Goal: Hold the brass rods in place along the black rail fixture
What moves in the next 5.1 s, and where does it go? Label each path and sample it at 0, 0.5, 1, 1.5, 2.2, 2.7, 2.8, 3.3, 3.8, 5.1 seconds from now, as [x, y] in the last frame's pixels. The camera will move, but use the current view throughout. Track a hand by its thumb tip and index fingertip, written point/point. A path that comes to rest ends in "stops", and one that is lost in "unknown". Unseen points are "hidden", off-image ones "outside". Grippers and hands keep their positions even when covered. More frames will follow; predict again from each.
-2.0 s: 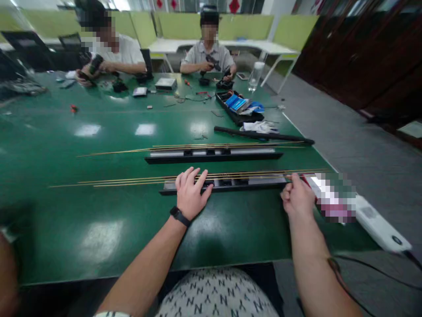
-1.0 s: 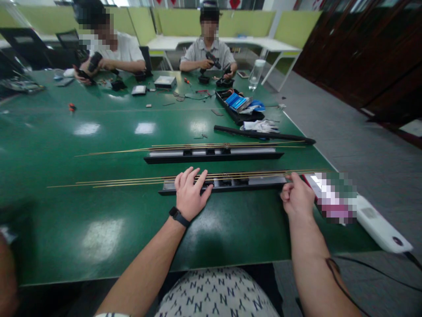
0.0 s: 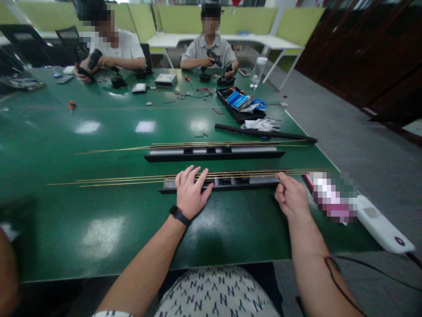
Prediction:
thin brass rod: [194, 180] [186, 180] [197, 180] [211, 178] [194, 180] [186, 180] [187, 181] [207, 178] [220, 177] [188, 180]
right hand: [279, 172]/[277, 177] [269, 174]/[269, 180] [282, 172]/[281, 177] [296, 169]/[294, 176] [278, 173]/[275, 176] [268, 174]/[266, 179] [270, 173]/[267, 177] [291, 170]/[289, 176] [302, 169]/[300, 175] [270, 173]/[267, 179]

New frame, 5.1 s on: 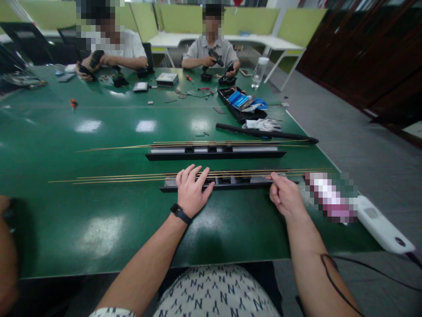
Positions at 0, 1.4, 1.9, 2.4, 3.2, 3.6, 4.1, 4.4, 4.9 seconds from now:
thin brass rod: [189, 179] [219, 177] [224, 177] [229, 176] [237, 176] [245, 176] [244, 176] [231, 176] [210, 177]
right hand: [271, 173]/[268, 178] [301, 170]/[297, 175] [297, 170]/[295, 175] [302, 171]/[300, 175] [302, 173]/[300, 175] [306, 174]/[306, 175] [305, 176]/[306, 176] [293, 172]/[293, 177] [275, 172]/[272, 177]

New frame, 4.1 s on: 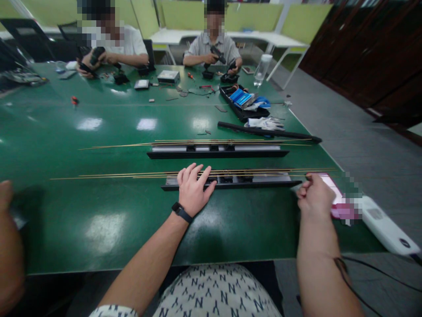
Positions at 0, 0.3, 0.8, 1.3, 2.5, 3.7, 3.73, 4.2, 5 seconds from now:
thin brass rod: [246, 175] [233, 175] [212, 176] [203, 176] [192, 177] [182, 178] [180, 178] [181, 178] [176, 179]
right hand: [308, 176]/[309, 176] [296, 172]/[296, 177] [278, 172]/[275, 177] [275, 173]/[273, 177] [270, 172]/[268, 177] [270, 172]/[268, 177] [269, 172]/[267, 177] [272, 172]/[268, 176] [268, 172]/[264, 177]

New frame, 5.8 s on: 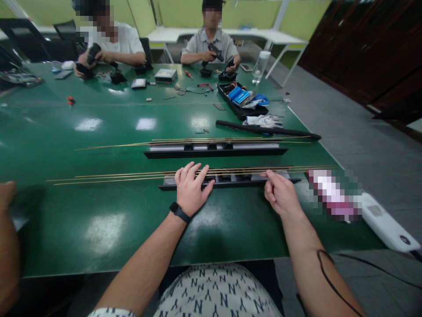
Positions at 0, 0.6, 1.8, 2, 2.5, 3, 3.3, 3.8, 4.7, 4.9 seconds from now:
thin brass rod: [173, 178] [185, 177] [202, 176] [204, 176] [205, 176] [213, 176] [214, 176] [219, 175] [218, 175] [214, 175]
right hand: [267, 170]/[263, 175] [282, 169]/[278, 173] [291, 167]/[289, 173] [293, 166]/[291, 173] [290, 167]/[287, 172] [294, 167]/[290, 174] [294, 168]/[292, 174] [297, 168]/[294, 171] [292, 167]/[291, 174] [288, 168]/[286, 173]

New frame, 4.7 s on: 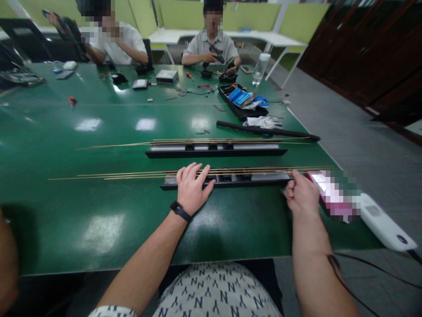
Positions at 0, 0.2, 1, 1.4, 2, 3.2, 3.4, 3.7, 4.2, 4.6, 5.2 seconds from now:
thin brass rod: [218, 175] [214, 175] [201, 176] [197, 176] [191, 176] [186, 177] [187, 176] [186, 176] [187, 176] [187, 177] [191, 176]
right hand: [292, 168]/[291, 174] [287, 169]/[286, 174] [276, 170]/[275, 175] [280, 169]/[276, 174] [278, 169]/[276, 175] [274, 170]/[269, 174] stops

